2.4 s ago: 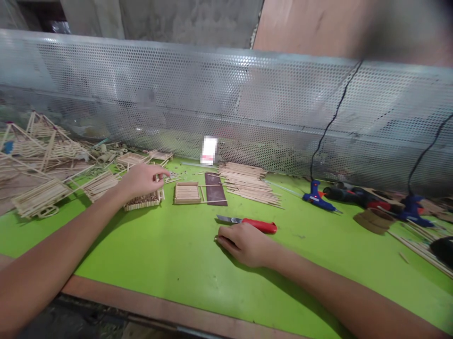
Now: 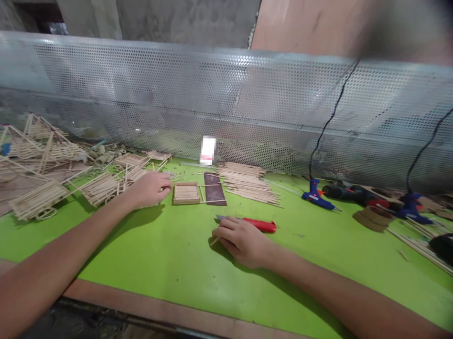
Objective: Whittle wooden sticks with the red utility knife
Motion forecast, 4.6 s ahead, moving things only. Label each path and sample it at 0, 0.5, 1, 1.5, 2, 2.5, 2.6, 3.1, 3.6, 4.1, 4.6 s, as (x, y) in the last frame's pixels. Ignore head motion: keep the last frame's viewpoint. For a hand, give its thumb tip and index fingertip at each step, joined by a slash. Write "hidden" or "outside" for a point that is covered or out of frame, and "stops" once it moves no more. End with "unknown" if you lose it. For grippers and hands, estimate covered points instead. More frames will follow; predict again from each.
red utility knife: (248, 222) (248, 222) (247, 220) (246, 222) (236, 230) (230, 234) (230, 236) (232, 236) (234, 237) (230, 236) (231, 236)
short thin wooden stick: (214, 241) (212, 244) (212, 244) (207, 241) (202, 232) (205, 237) (204, 238) (203, 236) (206, 237) (205, 237) (204, 232)
left hand: (169, 188)/(167, 195) (185, 212)/(188, 218) (191, 219)/(197, 223) (208, 242)/(214, 244) (200, 231)/(204, 233) (203, 234)/(206, 237) (203, 234)/(206, 237) (200, 236)/(201, 237) (205, 241)/(197, 245) (199, 242)/(191, 247) (200, 240)/(194, 243)
right hand: (220, 238)/(214, 240) (221, 236)/(210, 227) (230, 219)/(229, 219) (228, 219)/(229, 222) (221, 233)/(220, 237) (216, 240)/(215, 244) (216, 242)/(215, 245) (214, 241)/(214, 244) (217, 241)/(219, 246) (213, 241)/(212, 246) (211, 245)/(212, 241)

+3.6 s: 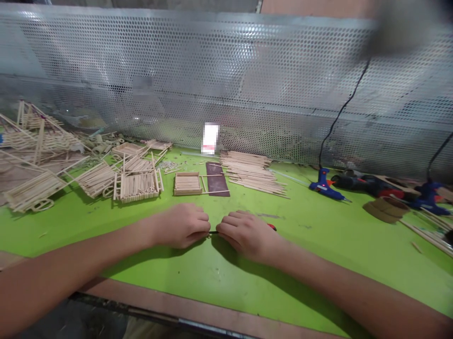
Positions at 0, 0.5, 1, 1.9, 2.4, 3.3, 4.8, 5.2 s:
left hand: (207, 232)/(199, 237) (201, 233)/(194, 238) (202, 231)/(197, 234) (210, 232)/(206, 226) (210, 232)/(208, 225) (206, 227)/(202, 228) (214, 237)/(215, 225) (212, 236)/(215, 225)
right hand: (220, 232)/(222, 237) (216, 232)/(215, 237) (214, 237)/(215, 232) (219, 228)/(219, 228) (223, 227)/(222, 228) (223, 228)/(225, 232) stops

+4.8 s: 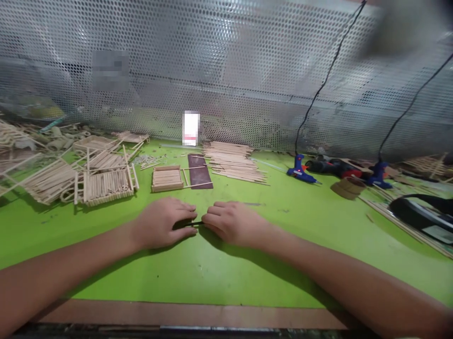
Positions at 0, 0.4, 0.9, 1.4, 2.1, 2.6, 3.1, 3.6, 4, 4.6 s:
short thin wooden stick: hidden hidden hidden (191, 218) (191, 216) (184, 216) hidden hidden hidden (180, 216)
left hand: (196, 231)/(198, 218) (195, 230)/(198, 218) (197, 229)/(197, 220) (190, 212)/(195, 213) (188, 223)/(181, 229) (179, 223)/(175, 222) (187, 228)/(193, 220) (187, 229)/(192, 219) (185, 229)/(190, 220) (180, 223)/(176, 226)
right hand: (206, 225)/(209, 227) (206, 225)/(208, 226) (208, 224)/(211, 227) (208, 224)/(210, 226) (211, 223)/(210, 228) (199, 224)/(199, 225) (199, 225)/(199, 225) (200, 225)/(199, 226) stops

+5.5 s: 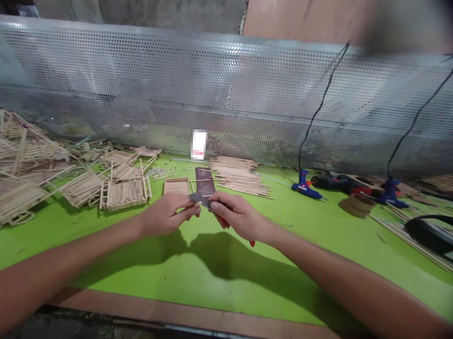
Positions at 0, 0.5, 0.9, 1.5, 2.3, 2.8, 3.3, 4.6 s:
red utility knife: (222, 217) (229, 210) (234, 206) (237, 206) stops
short thin wooden stick: (198, 205) (197, 210) (197, 209) (200, 219) (200, 224) (200, 223) (201, 227) (207, 232)
left hand: (200, 208)/(194, 217) (200, 210)/(198, 221) (200, 212)/(200, 214) (202, 222)/(200, 223) (200, 226)/(192, 236) (202, 224)/(193, 238) (201, 226)/(193, 239) (200, 224)/(197, 221)
right hand: (208, 204)/(208, 213) (216, 190)/(217, 199) (218, 199)/(216, 198) (203, 218)/(205, 223) (201, 225)/(205, 236) (201, 222)/(205, 235) (201, 226)/(203, 237) (199, 221)/(204, 233)

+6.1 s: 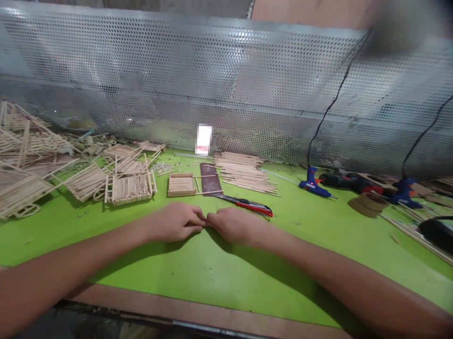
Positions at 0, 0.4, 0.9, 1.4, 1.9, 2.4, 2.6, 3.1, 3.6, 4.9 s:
left hand: (202, 228)/(206, 231) (202, 225)/(205, 227) (204, 228)/(206, 226) (202, 218)/(202, 222) (193, 219)/(194, 222) (188, 221)/(189, 223) (188, 220)/(189, 223) (189, 220)/(193, 224) (190, 220)/(193, 223) (145, 167)/(143, 173)

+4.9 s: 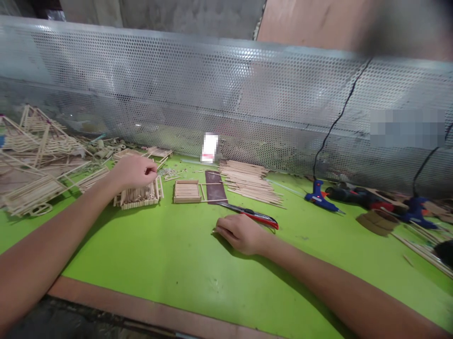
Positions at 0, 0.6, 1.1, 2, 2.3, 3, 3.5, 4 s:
left hand: (153, 173)/(150, 179) (154, 175)/(155, 179) (156, 173)/(155, 178) (193, 219)/(189, 224) (195, 223)/(193, 224) (204, 256)/(199, 237) (205, 258)/(199, 240) (205, 259)/(199, 244)
right hand: (215, 229)/(223, 236) (215, 229)/(223, 236) (215, 230)/(222, 235) (213, 235)/(206, 236) (214, 233)/(207, 236) (205, 252)/(203, 250) (201, 256)/(203, 255) (202, 259)/(203, 257)

